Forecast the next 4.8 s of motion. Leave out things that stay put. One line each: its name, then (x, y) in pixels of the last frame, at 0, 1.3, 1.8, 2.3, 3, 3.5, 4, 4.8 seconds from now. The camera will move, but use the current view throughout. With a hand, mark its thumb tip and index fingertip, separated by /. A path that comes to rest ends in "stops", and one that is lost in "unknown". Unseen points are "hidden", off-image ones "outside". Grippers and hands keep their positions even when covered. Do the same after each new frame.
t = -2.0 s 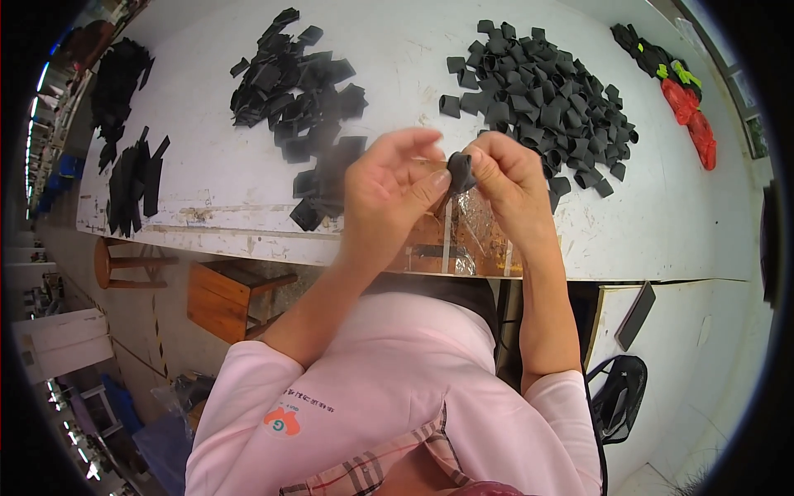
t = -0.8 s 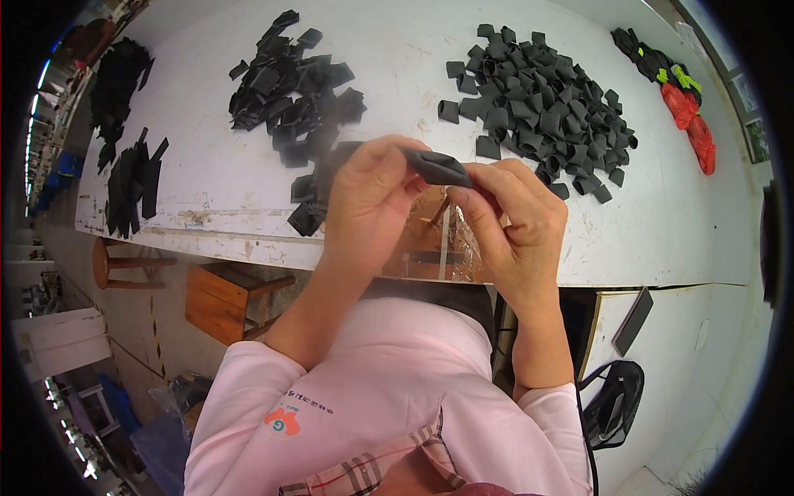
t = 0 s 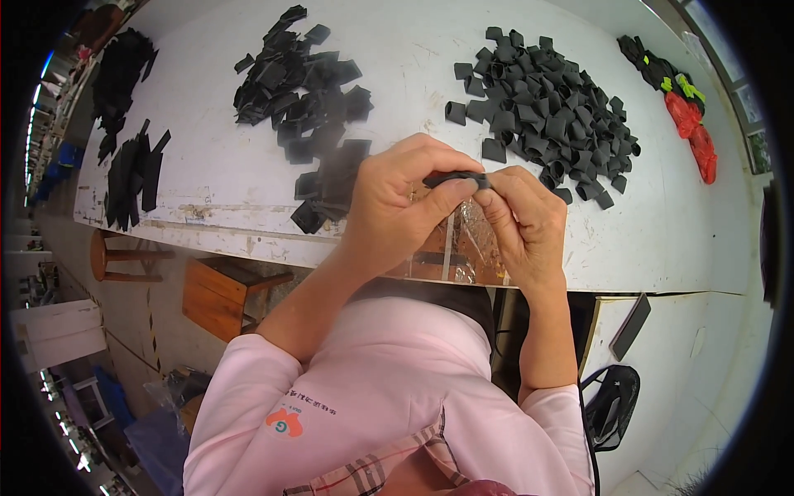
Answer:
small black fabric sleeve: hidden hidden hidden (312, 182) (389, 198) (433, 215) (437, 233) (450, 213)
left hand: (464, 184)/(471, 169) (290, 183)/(285, 180) (310, 192)/(309, 186) (308, 184)/(306, 183) (373, 205)/(374, 205) (419, 206)/(421, 209) (432, 220)/(431, 222) (438, 220)/(439, 214)
right hand: (480, 193)/(479, 183) (432, 239)/(431, 240) (412, 253)/(413, 252) (399, 255)/(403, 254) (400, 241)/(405, 236) (455, 222)/(461, 218) (452, 228)/(455, 226) (459, 226)/(464, 222)

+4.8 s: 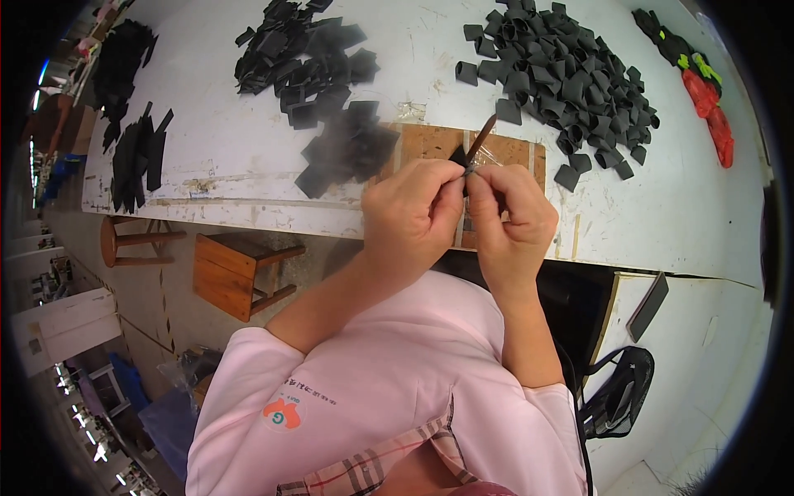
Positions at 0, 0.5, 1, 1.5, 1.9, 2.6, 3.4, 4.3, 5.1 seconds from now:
small black fabric sleeve: (464, 169) (469, 184) (472, 138) (464, 144) (491, 141) (462, 127) hidden hidden hidden
small black fabric sleeve: (301, 117) (301, 117) (301, 117) (301, 117) (301, 117) (301, 117) (303, 113) (469, 222) (457, 176)
left hand: (451, 177)/(452, 170) (443, 179)/(449, 162) (447, 126)/(459, 111) (441, 130)/(459, 111) (477, 123)/(487, 92) (421, 116)/(433, 105) (299, 113)/(283, 110) (443, 185)/(454, 194) (444, 176)/(437, 170)
right hand: (474, 183)/(479, 179) (495, 186)/(484, 195) (505, 116)/(488, 134) (487, 117)/(478, 149) (499, 136)/(508, 130) (482, 143)/(487, 135) (557, 119)/(532, 122) (475, 199)/(473, 183) (467, 184)/(473, 181)

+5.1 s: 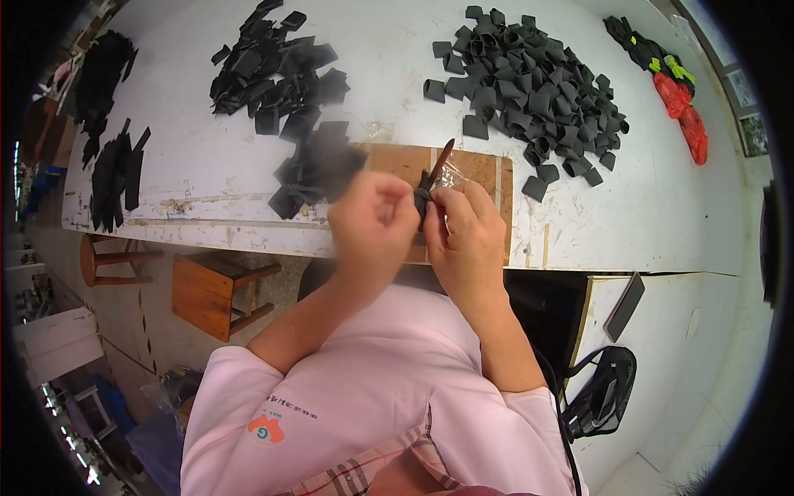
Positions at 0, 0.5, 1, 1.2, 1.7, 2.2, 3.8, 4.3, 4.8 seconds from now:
small black fabric sleeve: (423, 196) (435, 193) (438, 165) (440, 158) (424, 141) (425, 150) hidden hidden hidden
left hand: (410, 196)/(404, 190) (407, 181)/(411, 156) (410, 156)/(419, 144) (424, 154)/(420, 116) (382, 129)/(394, 123) (426, 160)/(434, 141) (412, 205)/(422, 204) (426, 218)/(425, 214) (424, 217)/(424, 215)
right hand: (433, 203)/(439, 200) (461, 177)/(451, 196) (457, 136)/(451, 168) (456, 137)/(456, 152) (441, 167)/(455, 151) (452, 167)/(455, 161) (455, 203)/(446, 215) (446, 208)/(446, 222) (438, 211)/(438, 221)

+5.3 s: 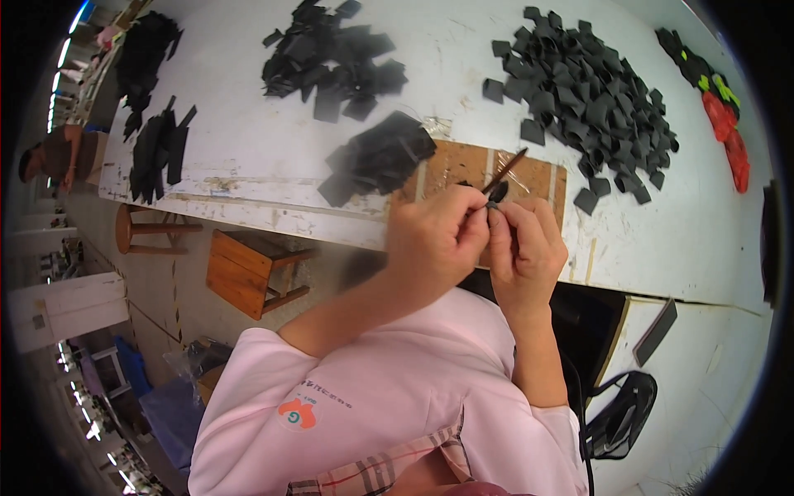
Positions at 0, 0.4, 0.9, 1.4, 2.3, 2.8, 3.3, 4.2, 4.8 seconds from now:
small black fabric sleeve: (495, 198) (497, 208) (495, 158) (507, 165) (506, 164) (495, 161) (522, 157) (494, 169) hidden
left hand: (481, 206)/(480, 202) (480, 207)/(485, 192) (468, 147)/(482, 133) (482, 153)/(487, 115) (492, 165)/(500, 142) (482, 160)/(486, 142) (510, 158)/(508, 146) (493, 163)/(496, 151) (456, 193)/(454, 176)
right hand: (495, 218)/(501, 209) (517, 208)/(509, 206) (527, 134)/(514, 165) (518, 153)/(517, 166) (509, 175)/(521, 166) (515, 173)/(517, 166) (514, 170)/(514, 165) (506, 181)/(510, 169) (535, 195)/(534, 190)

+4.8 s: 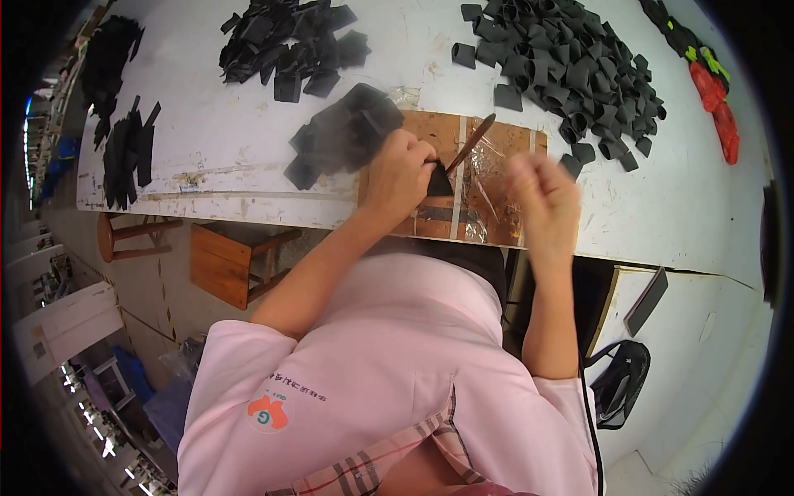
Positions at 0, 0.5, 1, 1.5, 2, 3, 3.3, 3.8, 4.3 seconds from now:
small black fabric sleeve: (439, 181) (465, 222) (492, 213) (470, 185) (479, 171) (469, 175) (467, 146) (468, 150) (481, 148)
left hand: (427, 166)/(423, 148) (452, 222)/(454, 222) (469, 210)/(472, 208) (465, 205)/(460, 201) (471, 188)/(466, 171) (437, 151)/(447, 142) (421, 111)/(454, 103) (434, 135)/(449, 120) (479, 140)/(489, 111)
right hand: (510, 164)/(509, 159) (471, 228)/(470, 197) (502, 202)/(482, 196) (479, 205)/(485, 191) (492, 186)/(495, 183) (492, 156)/(484, 181) (493, 115)/(478, 134) (488, 115)/(488, 151) (463, 173)/(498, 124)

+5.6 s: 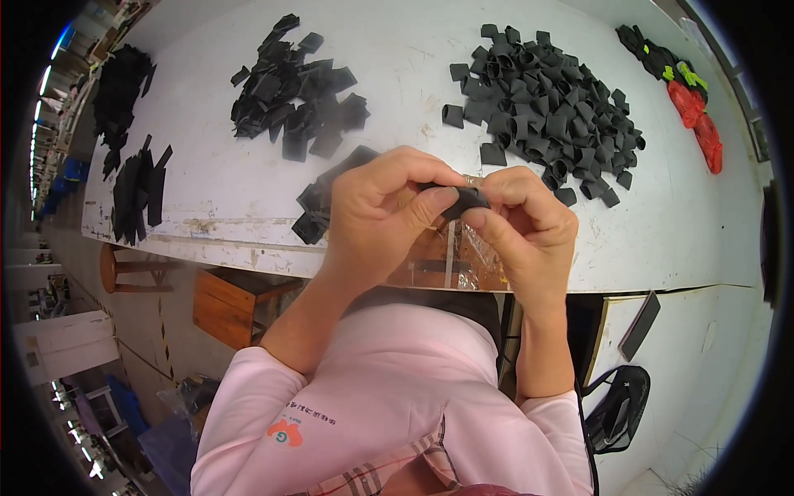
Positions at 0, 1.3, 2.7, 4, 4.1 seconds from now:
small black fabric sleeve: hidden hidden (482, 253) (459, 243) (456, 246)
left hand: (450, 198)/(458, 181) (451, 198)/(451, 188) (445, 253)/(448, 237) (446, 247)/(449, 224) (437, 243)/(445, 230)
right hand: (470, 213)/(480, 199) (456, 204)/(461, 197) (493, 234)/(480, 223) (475, 233)/(472, 236) (478, 237)/(470, 244)

